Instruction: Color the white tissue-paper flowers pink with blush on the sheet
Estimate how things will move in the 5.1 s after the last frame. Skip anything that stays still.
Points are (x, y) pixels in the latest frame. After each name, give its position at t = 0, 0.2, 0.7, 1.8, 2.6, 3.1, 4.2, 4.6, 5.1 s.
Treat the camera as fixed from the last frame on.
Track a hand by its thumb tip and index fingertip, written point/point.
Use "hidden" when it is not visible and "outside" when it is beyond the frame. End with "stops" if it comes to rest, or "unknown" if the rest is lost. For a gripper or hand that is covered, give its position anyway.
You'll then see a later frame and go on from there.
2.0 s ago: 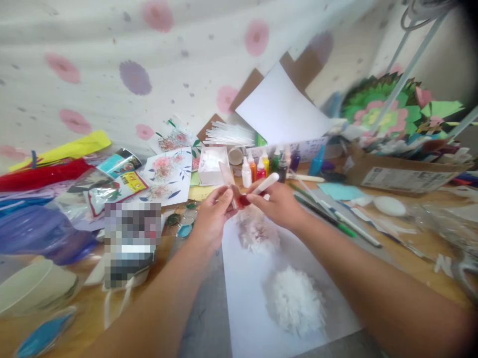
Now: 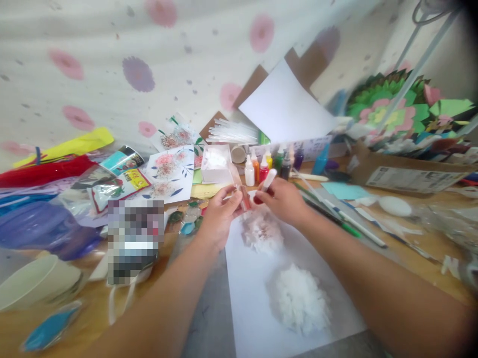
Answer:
white-handled makeup brush: (264, 186) (261, 191) (258, 190) (255, 189) (258, 187) (257, 192) (271, 179) (263, 186) (258, 186)
pink blush compact with clear lid: (241, 189) (243, 191) (240, 191) (237, 190) (233, 189) (228, 188) (228, 188) stops
left hand: (244, 191)/(242, 187) (245, 191)/(241, 186) (244, 190)/(240, 186) (239, 188)/(236, 186) (234, 185)/(233, 185) (229, 183)/(229, 186) (230, 185)/(229, 185) (234, 186)/(234, 188) (233, 186)/(235, 187)
right hand: (257, 193)/(257, 197) (256, 195)/(256, 200) (253, 196)/(253, 202) (249, 195)/(250, 202) (250, 194)/(250, 201) (251, 197)/(254, 203) (259, 190)/(261, 197) (251, 195)/(252, 200) (247, 195)/(246, 199)

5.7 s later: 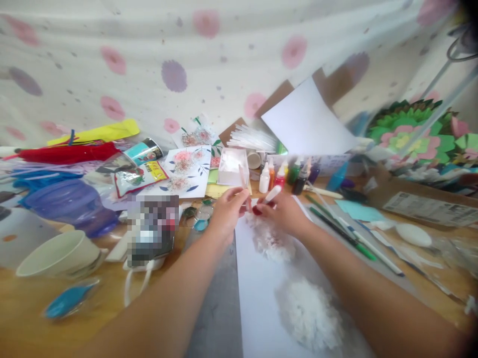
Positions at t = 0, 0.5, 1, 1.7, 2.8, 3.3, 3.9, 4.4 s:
white-handled makeup brush: (268, 199) (269, 197) (268, 198) (289, 196) (280, 196) (282, 195) (277, 204) (273, 194)
pink blush compact with clear lid: (246, 192) (248, 192) (248, 192) (260, 200) (265, 195) (261, 195) (251, 196) (253, 197)
left hand: (250, 189)/(248, 191) (252, 190)/(250, 193) (252, 190)/(249, 191) (265, 200)/(260, 197) (270, 201)/(263, 195) (266, 199)/(260, 193) (255, 193)/(250, 192) (258, 195)/(254, 196)
right hand: (262, 203)/(261, 209) (260, 203)/(256, 204) (263, 202)/(259, 205) (275, 205)/(273, 212) (274, 204)/(273, 208) (274, 204)/(272, 209) (273, 207)/(273, 213) (263, 204)/(260, 209)

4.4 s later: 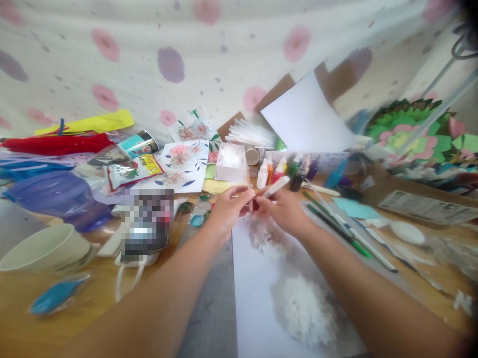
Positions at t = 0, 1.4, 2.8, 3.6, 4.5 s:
white-handled makeup brush: (271, 190) (269, 199) (276, 188) (279, 189) (269, 202)
pink blush compact with clear lid: (251, 192) (246, 193) (247, 189) (252, 184) (234, 186)
left hand: (256, 190)/(252, 191) (250, 186)/(249, 193) (251, 184)/(249, 188) (256, 185)/(252, 186) (235, 176)/(235, 184)

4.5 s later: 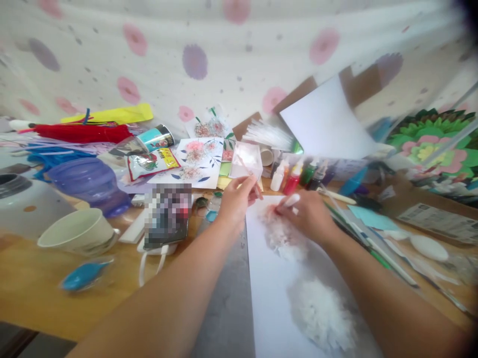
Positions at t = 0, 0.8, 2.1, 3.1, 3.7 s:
white-handled makeup brush: (287, 204) (296, 193) (286, 195) stops
pink blush compact with clear lid: (255, 184) (256, 184) (269, 187) (263, 187) (261, 184)
left hand: (258, 174)/(255, 182) (261, 177)/(257, 185) (275, 186)/(270, 189) (269, 183)/(265, 186) (266, 183)/(262, 186)
right hand: (279, 205)/(279, 210) (285, 196)/(287, 201) (279, 199)/(275, 200) (276, 201)/(272, 200) (275, 202)/(271, 199)

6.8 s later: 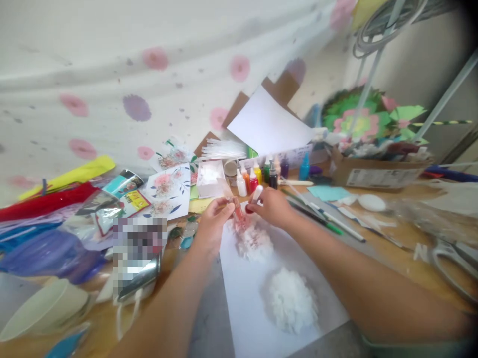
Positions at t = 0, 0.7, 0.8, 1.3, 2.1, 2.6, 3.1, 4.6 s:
left hand: (234, 203)/(231, 200) (234, 200)/(230, 196) (235, 200)/(231, 196) (232, 200)/(229, 198) (231, 202)/(226, 199) (230, 201)/(225, 200) (232, 202)/(227, 199) (225, 201)/(221, 203)
right hand: (247, 206)/(248, 208) (245, 204)/(246, 203) (246, 200)/(245, 199) (245, 203)/(244, 204) (241, 206)/(239, 205) (243, 205)/(241, 206) (244, 203)/(242, 203) (240, 210)/(238, 208)

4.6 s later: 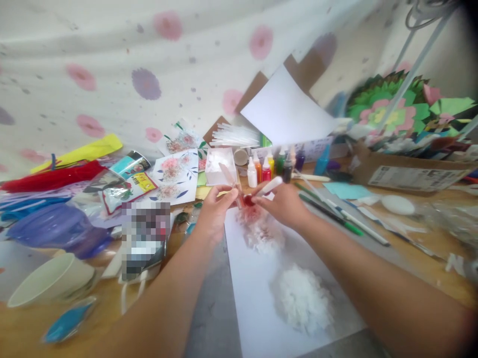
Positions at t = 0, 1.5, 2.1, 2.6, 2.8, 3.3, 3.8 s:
white-handled makeup brush: (264, 191) (266, 186) (276, 180) (299, 174) (299, 172) (303, 171) (296, 178)
pink blush compact with clear lid: (237, 191) (225, 194) (227, 190) (263, 174) (277, 172) (275, 175) (272, 177)
left hand: (238, 188)/(233, 190) (227, 184)/(223, 191) (228, 184)/(225, 191) (267, 171)/(260, 174) (281, 168)/(274, 170) (280, 170)/(273, 172) (278, 173)/(274, 177)
right hand: (253, 199)/(250, 198) (255, 195)/(256, 198) (266, 187)/(267, 190) (289, 176)/(287, 182) (290, 176)/(287, 178) (289, 178)/(288, 180) (284, 185)/(283, 186)

